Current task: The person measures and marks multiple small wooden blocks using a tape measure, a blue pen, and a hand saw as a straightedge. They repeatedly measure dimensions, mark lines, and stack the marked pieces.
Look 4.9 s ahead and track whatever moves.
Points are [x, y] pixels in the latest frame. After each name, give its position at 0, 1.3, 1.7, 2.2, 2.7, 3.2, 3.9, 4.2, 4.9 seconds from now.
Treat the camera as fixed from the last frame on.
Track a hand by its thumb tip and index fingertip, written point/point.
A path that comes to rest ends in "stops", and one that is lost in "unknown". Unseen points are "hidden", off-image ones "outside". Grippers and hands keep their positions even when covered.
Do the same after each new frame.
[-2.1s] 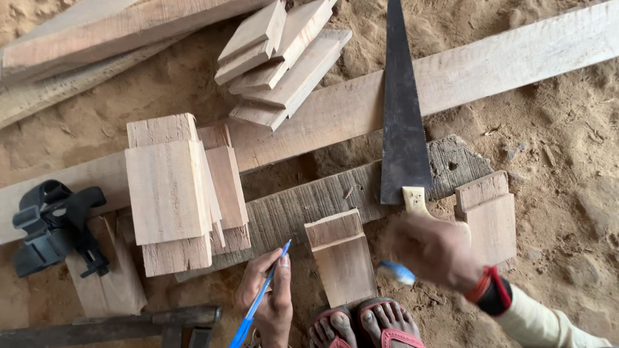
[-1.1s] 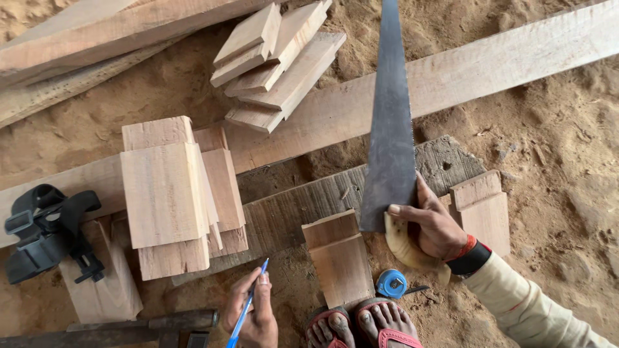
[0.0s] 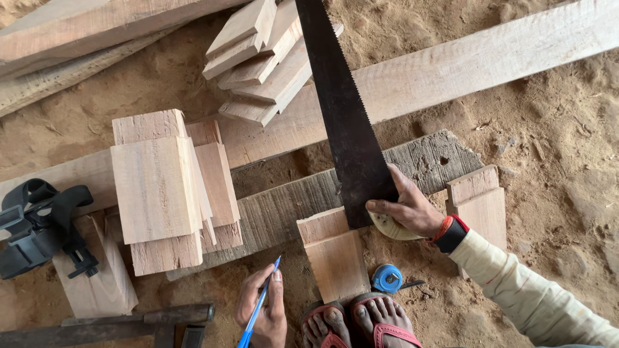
hand saw with cream handle: [348, 130] [345, 128] [344, 129] [345, 128] [324, 131] [316, 138] stops
blue pen: [258, 304] [344, 283] [335, 279] [318, 237] [242, 282] [259, 283] [264, 283] [268, 282] [302, 270]
left hand: [273, 276]/[269, 267] [350, 254]/[346, 237] [345, 246]/[344, 234] [332, 215]/[327, 197] [245, 257]/[242, 239] [263, 259]/[258, 241] [268, 260]/[262, 244] [273, 259]/[270, 240] [314, 254]/[305, 227]
right hand: [369, 207]/[365, 171] [368, 207]/[364, 172] [370, 206]/[367, 168] [369, 204]/[367, 165] [332, 213]/[338, 183] [334, 214]/[344, 195] stops

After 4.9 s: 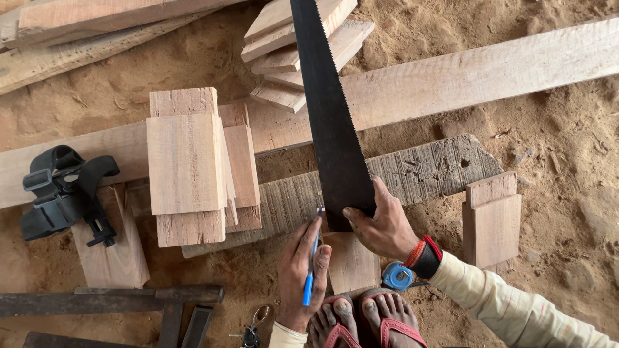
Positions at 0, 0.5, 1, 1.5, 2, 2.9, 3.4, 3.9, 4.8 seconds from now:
hand saw with cream handle: [334, 130] [333, 132] [333, 129] [334, 129] [356, 119] [419, 100] [417, 99] [419, 100] [572, 91]
blue pen: [312, 261] [319, 265] [315, 278] [309, 269] [288, 265] [274, 283] [158, 181] [206, 158] [274, 288]
small wooden block with tenons: [350, 255] [350, 255] [350, 255] [350, 255] [350, 255] [319, 237] [191, 131] [180, 118] [166, 132]
left hand: [326, 247]/[317, 220] [333, 252]/[322, 225] [325, 252]/[324, 240] [324, 235]/[323, 227] [303, 247]/[299, 232] [304, 260]/[279, 248] [190, 165]/[162, 147] [266, 165]/[196, 133] [306, 276]/[286, 261]
right hand: [347, 209]/[359, 188] [347, 208]/[361, 186] [347, 208]/[362, 188] [346, 208]/[358, 187] [365, 201]/[364, 179] [407, 159]/[418, 140] [405, 156]/[422, 136] [409, 160]/[420, 141] [543, 138]/[547, 128]

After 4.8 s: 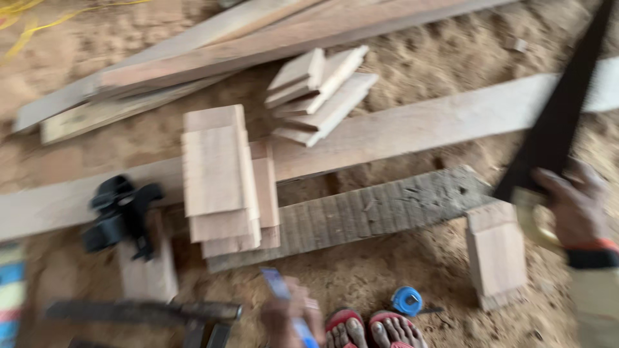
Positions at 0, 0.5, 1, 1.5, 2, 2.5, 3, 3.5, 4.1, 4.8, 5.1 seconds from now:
hand saw with cream handle: [553, 130] [575, 177] [564, 187] stops
blue pen: [291, 311] [361, 306] [352, 303] [334, 313] [315, 281] [316, 284] [320, 287] [312, 298] [311, 292] [356, 271] [353, 296]
blue tape measure: [407, 301] [407, 301] [407, 301] [407, 301] [407, 301] [407, 301] [407, 301] [399, 294] [410, 275] [386, 275] [378, 305]
small wooden block with tenons: [497, 255] [497, 255] [500, 250] [408, 226] [349, 264] [350, 267] [358, 267] [363, 269] stops
left hand: [321, 301]/[302, 285] [376, 316]/[375, 298] [372, 313]/[369, 294] [352, 306]/[341, 289] [338, 277]/[316, 249] [339, 282]/[318, 253] [341, 287]/[323, 259] [328, 292]/[314, 271] [329, 289]/[316, 269] [377, 276]/[367, 256] [385, 308]/[373, 288]
right hand: [543, 172]/[546, 163] [555, 193]/[582, 208] [492, 214]/[488, 208] [421, 207]/[417, 200] [356, 238]/[357, 221] [361, 241]/[357, 215] [367, 245]/[363, 217] [395, 295]/[378, 271] [392, 260]/[383, 242] [376, 274]/[371, 256] [375, 311]/[366, 279]

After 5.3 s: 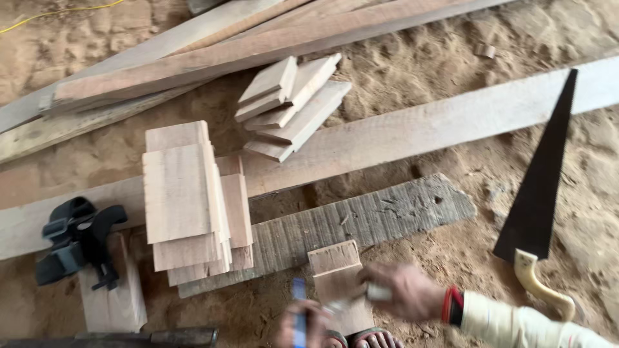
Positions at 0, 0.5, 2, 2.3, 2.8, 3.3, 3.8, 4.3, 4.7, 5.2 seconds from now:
blue pen: [300, 314] [247, 310] [310, 297] [317, 284] [314, 283] [309, 284] [315, 285] stops
blue tape measure: [372, 291] [376, 258] [371, 257] stops
left hand: [323, 297]/[311, 285] [264, 290]/[252, 286] [337, 274]/[336, 269] [341, 268]/[340, 263] [338, 268]/[337, 263] [335, 267]/[334, 263] [337, 268]/[336, 261] stops
right hand: [365, 299]/[358, 280] [374, 254]/[376, 253] [364, 258]/[370, 254] stops

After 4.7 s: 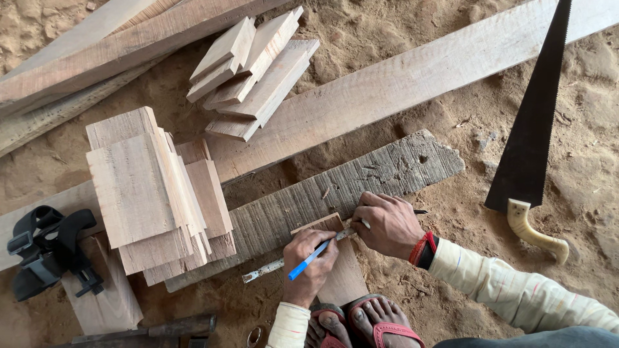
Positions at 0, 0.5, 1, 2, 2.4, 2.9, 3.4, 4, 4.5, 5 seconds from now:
blue pen: [309, 259] [309, 261] [307, 262] [297, 264] [298, 263] [302, 260] [309, 257] stops

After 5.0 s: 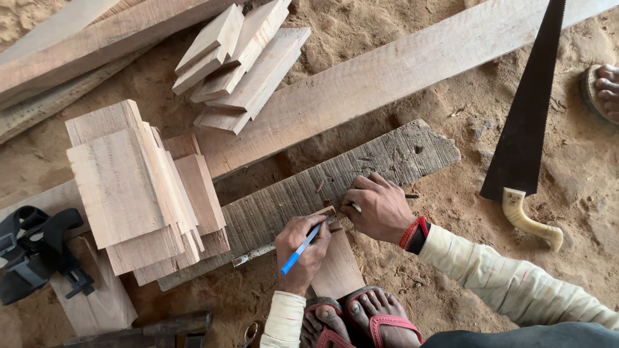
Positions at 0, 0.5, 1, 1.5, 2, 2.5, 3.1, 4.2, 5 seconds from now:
blue pen: [302, 248] [251, 273] [264, 274] [266, 274] [272, 273] [271, 274] [271, 275] [277, 274] [276, 272]
blue tape measure: [345, 213] [351, 218] [358, 215] stops
left hand: [325, 220]/[322, 216] [273, 241]/[270, 234] [282, 245]/[279, 237] [285, 246]/[281, 237] [292, 246]/[289, 238] [290, 248]/[287, 238] [292, 247]/[289, 239] [301, 247]/[299, 242] [299, 246]/[297, 240]
right hand: [345, 210]/[349, 204] [351, 215]/[357, 211] [359, 213]/[366, 211] stops

